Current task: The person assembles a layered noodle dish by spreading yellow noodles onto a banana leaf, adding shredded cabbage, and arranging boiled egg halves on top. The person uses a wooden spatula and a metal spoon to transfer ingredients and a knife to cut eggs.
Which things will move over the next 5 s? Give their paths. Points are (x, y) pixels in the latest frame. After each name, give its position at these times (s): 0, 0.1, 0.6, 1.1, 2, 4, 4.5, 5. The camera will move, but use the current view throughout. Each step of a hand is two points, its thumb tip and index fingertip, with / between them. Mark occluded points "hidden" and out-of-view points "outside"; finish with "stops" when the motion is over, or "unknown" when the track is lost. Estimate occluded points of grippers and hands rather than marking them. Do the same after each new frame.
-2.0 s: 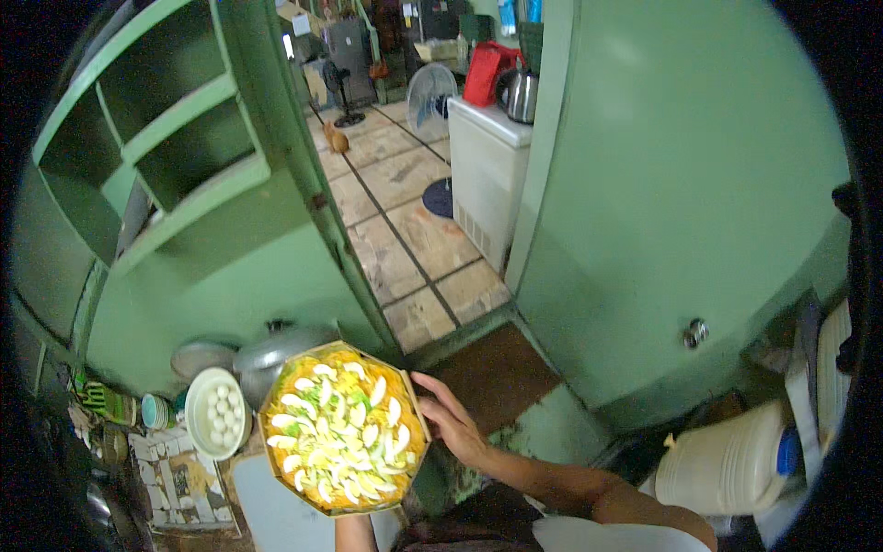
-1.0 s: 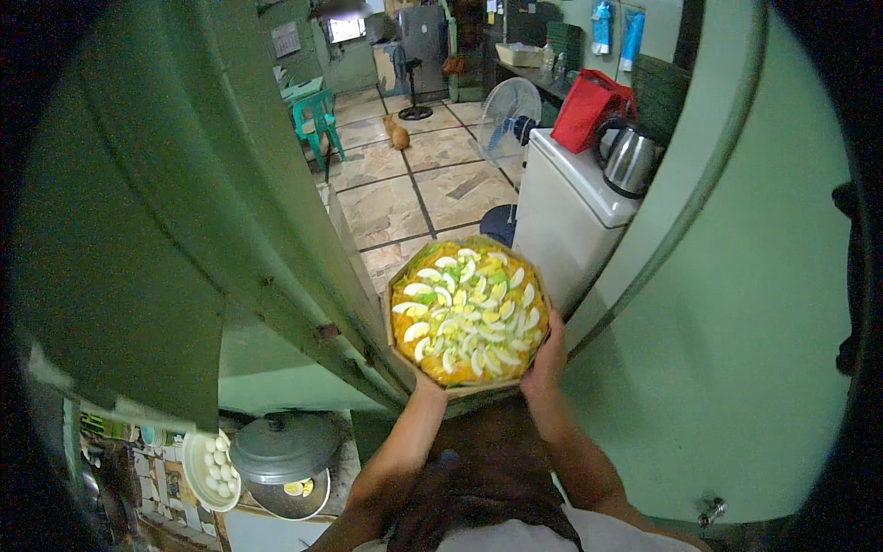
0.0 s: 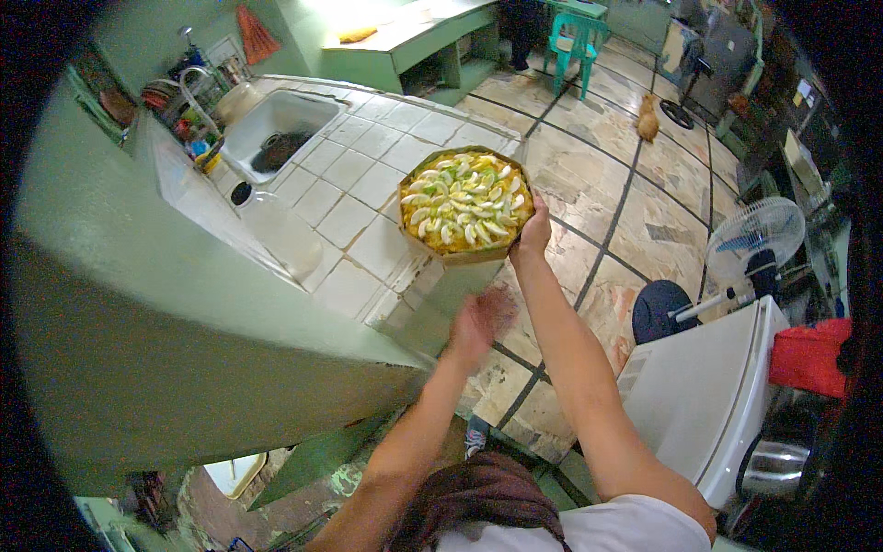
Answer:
left hand: (472, 299)/(492, 294) (483, 374)/(499, 376) outside unknown
right hand: (535, 197)/(523, 187) (531, 191)/(522, 181) (484, 195)/(472, 180) outside unknown

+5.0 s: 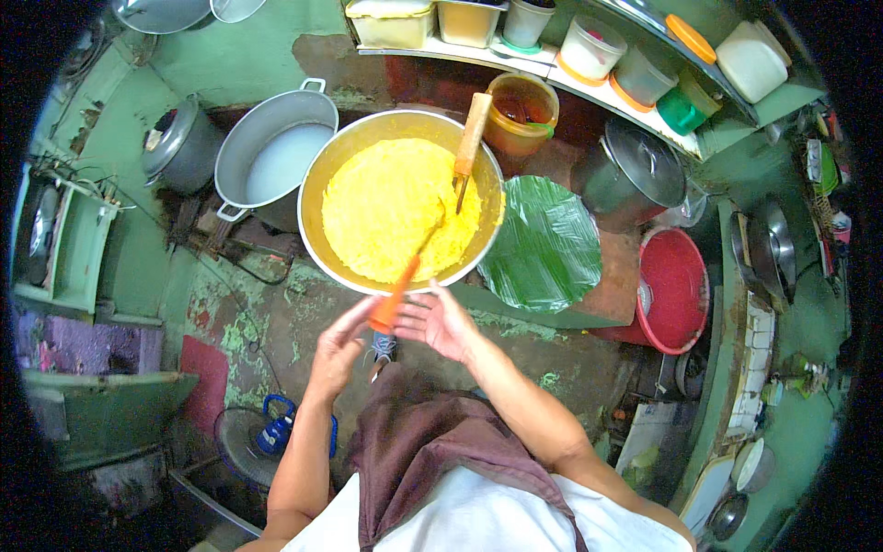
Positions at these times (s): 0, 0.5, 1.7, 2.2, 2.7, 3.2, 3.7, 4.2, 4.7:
metal spatula with orange handle: (411, 269) (460, 273) (472, 142) (487, 276) (441, 307) (435, 293) (537, 302) (539, 295) (444, 277)
two-pronged fork with thick wooden handle: (469, 148) (467, 153) (361, 220) (326, 151) (389, 179) (398, 149) (529, 109) (395, 132) (378, 166)
left hand: (361, 335)/(357, 293) (493, 121)/(465, 99) (354, 201)/(349, 198) (323, 129)/(320, 123) (390, 162)/(389, 157) (420, 131)/(415, 126) (557, 78)/(553, 81) (392, 98)/(392, 95) (377, 148)/(374, 144)
right hand: (436, 282)/(411, 295) (467, 317)/(482, 315) (501, 144)/(512, 143) (487, 313)/(502, 328) (435, 299)/(424, 315) (437, 291)/(422, 302) (553, 308)/(533, 322) (527, 319)/(530, 330) (434, 276)/(430, 292)

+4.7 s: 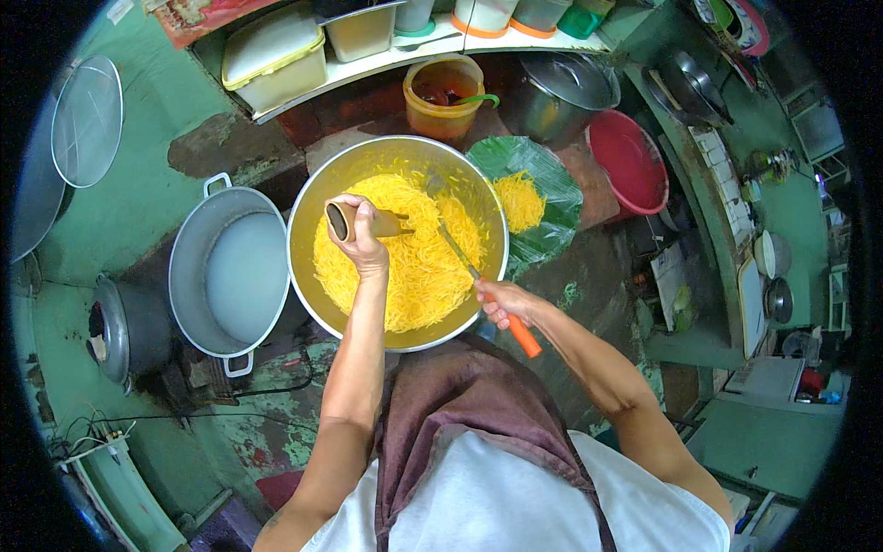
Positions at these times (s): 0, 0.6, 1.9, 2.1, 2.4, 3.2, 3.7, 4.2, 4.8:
metal spatula with orange handle: (476, 276) (501, 294) (530, 248) (520, 294) (506, 292) (526, 294) (579, 247) (514, 245) (481, 290)
two-pronged fork with thick wooden handle: (370, 222) (437, 181) (354, 259) (343, 256) (374, 247) (465, 176) (537, 100) (368, 206) (379, 218)
left hand: (364, 206)/(356, 204) (447, 142)/(441, 142) (340, 240)/(328, 237) (332, 239)/(320, 235) (372, 226)/(362, 224) (476, 138)/(466, 136) (537, 54)/(532, 60) (366, 184)/(356, 185) (382, 195)/(374, 193)
right hand: (476, 284)/(482, 300) (508, 296)/(507, 319) (548, 288)/(560, 287) (541, 320)/(552, 322) (509, 303)/(516, 316) (536, 296)/(533, 319) (588, 259)/(583, 275) (525, 262)/(530, 274) (490, 298)/(489, 318)

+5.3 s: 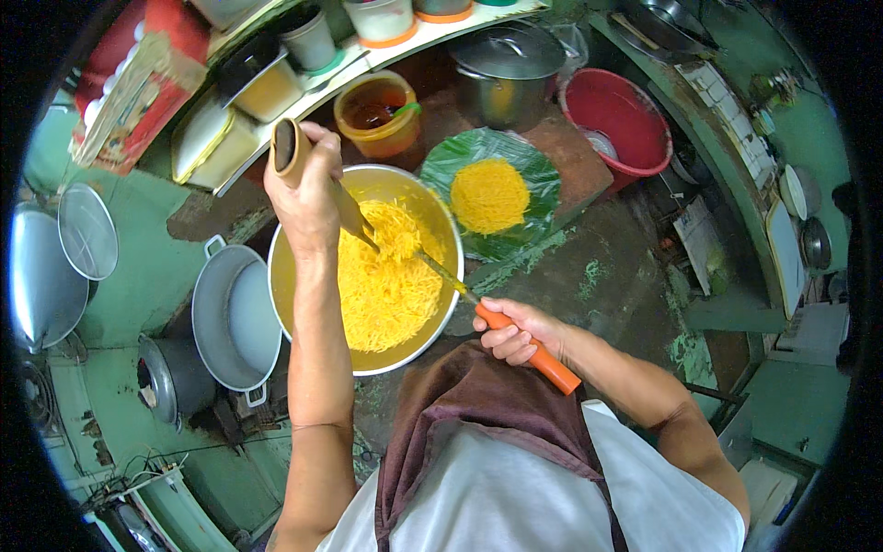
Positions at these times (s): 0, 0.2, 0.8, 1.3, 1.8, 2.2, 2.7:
metal spatula with orange handle: (472, 299) (521, 259) (524, 231) (454, 308) (444, 316) (506, 264) (538, 225)
two-pronged fork with thick wooden handle: (327, 189) (376, 109) (293, 276) (319, 274) (299, 237) (361, 119) (320, 204)
left hand: (329, 140)/(329, 141) (386, 51)/(385, 59) (270, 255)/(268, 251) (311, 255)/(306, 253) (299, 196)/(294, 198) (365, 53)/(368, 59) (295, 163)/(297, 161)
right hand: (489, 297)/(489, 324) (542, 260)/(539, 287) (543, 265)/(551, 269) (455, 314)/(465, 330) (455, 318)/(456, 341) (525, 266)/(522, 294) (552, 254)/(562, 255)

